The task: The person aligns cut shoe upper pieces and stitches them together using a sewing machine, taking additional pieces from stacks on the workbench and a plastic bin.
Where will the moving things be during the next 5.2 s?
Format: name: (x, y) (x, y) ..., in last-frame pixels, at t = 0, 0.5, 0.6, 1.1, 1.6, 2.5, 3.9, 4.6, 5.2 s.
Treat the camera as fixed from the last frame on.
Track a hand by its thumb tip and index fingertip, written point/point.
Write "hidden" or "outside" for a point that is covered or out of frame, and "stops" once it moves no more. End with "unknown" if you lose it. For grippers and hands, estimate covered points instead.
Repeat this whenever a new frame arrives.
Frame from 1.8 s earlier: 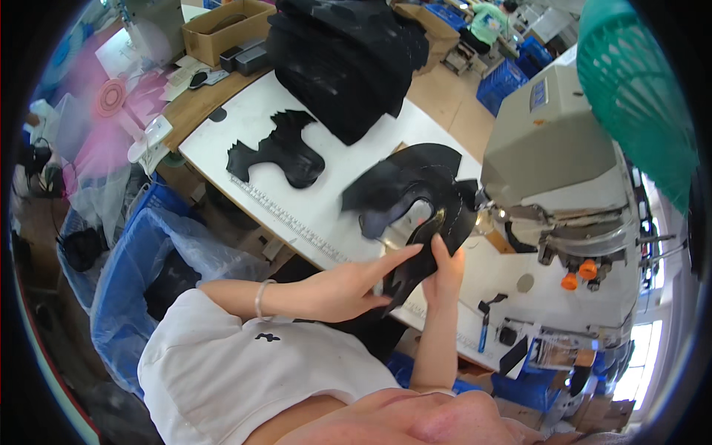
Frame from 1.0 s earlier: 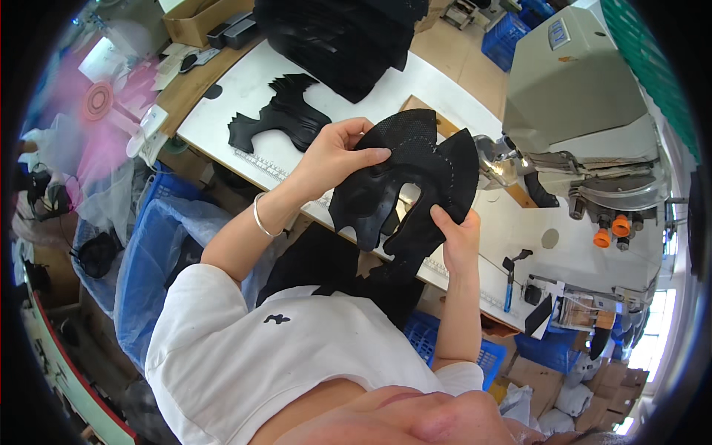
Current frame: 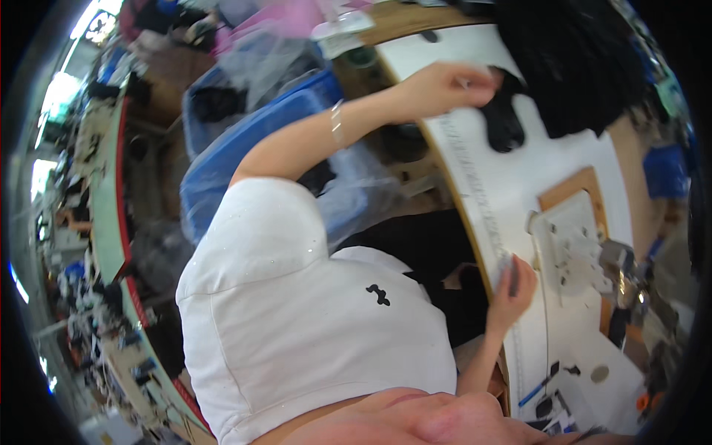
stack of black fabric shoe uppers: (316, 178) (316, 178) (305, 182) (304, 184) (326, 174) (281, 178) (494, 347) (562, 307) (579, 308)
left hand: (487, 96)/(486, 91) (303, 195)/(310, 205) (314, 195)/(321, 203) (305, 197)/(319, 202) (332, 175)/(356, 185) (263, 181)/(268, 188) (532, 262)/(539, 221) (512, 313)/(536, 333) (553, 321)/(569, 317)
right hand: (507, 271)/(515, 258) (518, 270)/(520, 260) (521, 270)/(522, 261) (530, 267)/(530, 260) (535, 285)/(537, 279) (520, 266)/(525, 256) (554, 355)/(577, 352) (527, 331)/(561, 330) (587, 318)/(596, 306)

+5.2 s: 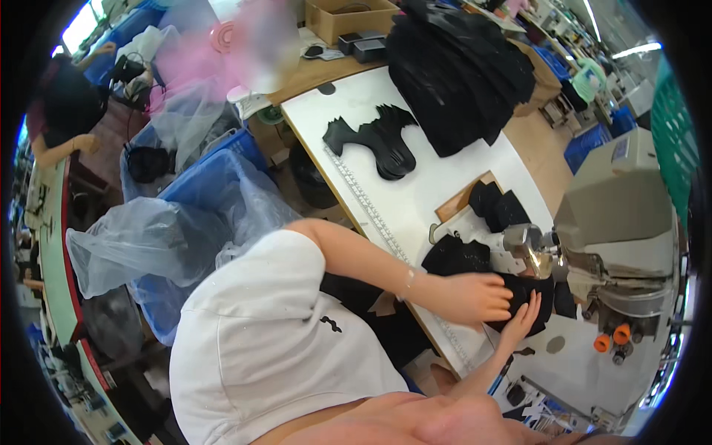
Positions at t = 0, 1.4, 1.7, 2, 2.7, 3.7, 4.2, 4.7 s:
stack of black fabric shoe uppers: (506, 295) (419, 276) stops
glossy black overlay piece: hidden (428, 216) (427, 235) (432, 245) (466, 273) (511, 289) (514, 287) (523, 285)
black fabric shoe upper: hidden hidden hidden hidden (500, 248) (501, 277) (499, 283) (501, 292)
left hand: (486, 314)/(500, 306) (418, 201)/(422, 191) (424, 218)/(432, 207) (429, 223)/(441, 213) (441, 249)/(467, 248) (492, 268)/(514, 272) (500, 271)/(519, 269) (509, 280)/(529, 262)
right hand: (527, 303)/(533, 291) (576, 329)/(590, 313) (579, 343)/(583, 342) (552, 373)/(555, 370) (535, 295)/(542, 295) (538, 281)/(541, 283) (537, 278)/(541, 276) (541, 272)/(546, 265)

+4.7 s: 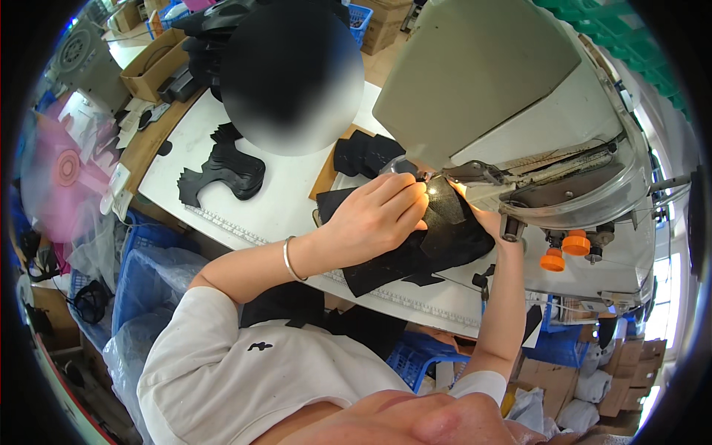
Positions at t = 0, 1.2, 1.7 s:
left hand: (416, 226)/(423, 199) (408, 199)/(401, 173) (404, 195)/(402, 178)
right hand: (461, 189)/(465, 179) (450, 235)/(449, 239) (444, 239)/(443, 245)

